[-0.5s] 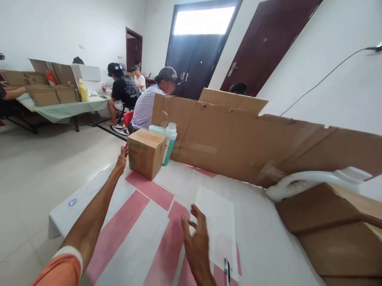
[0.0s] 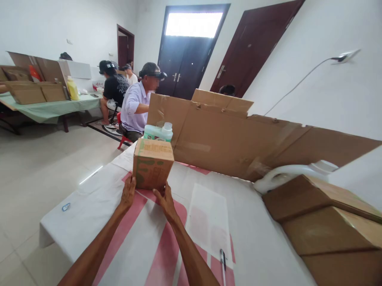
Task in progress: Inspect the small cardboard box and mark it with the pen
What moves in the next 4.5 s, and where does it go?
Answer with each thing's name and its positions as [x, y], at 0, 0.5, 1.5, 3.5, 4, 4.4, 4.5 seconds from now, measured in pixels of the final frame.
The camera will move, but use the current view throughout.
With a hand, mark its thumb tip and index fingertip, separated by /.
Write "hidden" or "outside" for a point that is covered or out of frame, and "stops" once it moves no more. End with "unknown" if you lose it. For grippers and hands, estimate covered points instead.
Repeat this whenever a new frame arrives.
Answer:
green-printed coconut cardboard box: [153, 164] [189, 284] outside [281, 265] [193, 242] outside outside
left hand: [133, 177]/[136, 173] outside/[130, 283] outside/[139, 258] unknown
right hand: [155, 190]/[163, 178] outside outside [247, 281]/[215, 253] [225, 267]/[200, 249] unknown

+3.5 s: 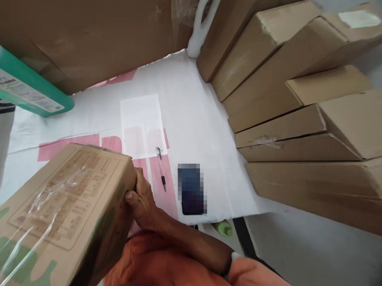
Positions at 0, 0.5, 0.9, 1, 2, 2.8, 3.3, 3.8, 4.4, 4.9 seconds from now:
green-printed coconut cardboard box: [66, 218] [52, 219] [79, 216] [77, 218] [137, 247] [132, 255] [133, 257] [128, 257] [130, 250] [130, 260]
right hand: [125, 196]/[122, 177] [117, 191]/[115, 180] unknown

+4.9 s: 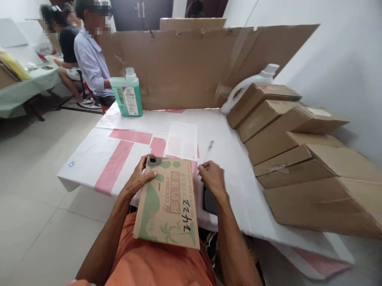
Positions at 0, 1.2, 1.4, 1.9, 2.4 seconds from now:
green-printed coconut cardboard box: [168, 202] [177, 214] [177, 214] [173, 211] [170, 205]
black and clear pen: hidden [207, 175] [222, 171] [190, 157] [194, 168]
left hand: [157, 171]/[154, 156] [170, 183]/[166, 159] [169, 184]/[165, 159] [163, 177]/[156, 157] [159, 172]/[152, 156]

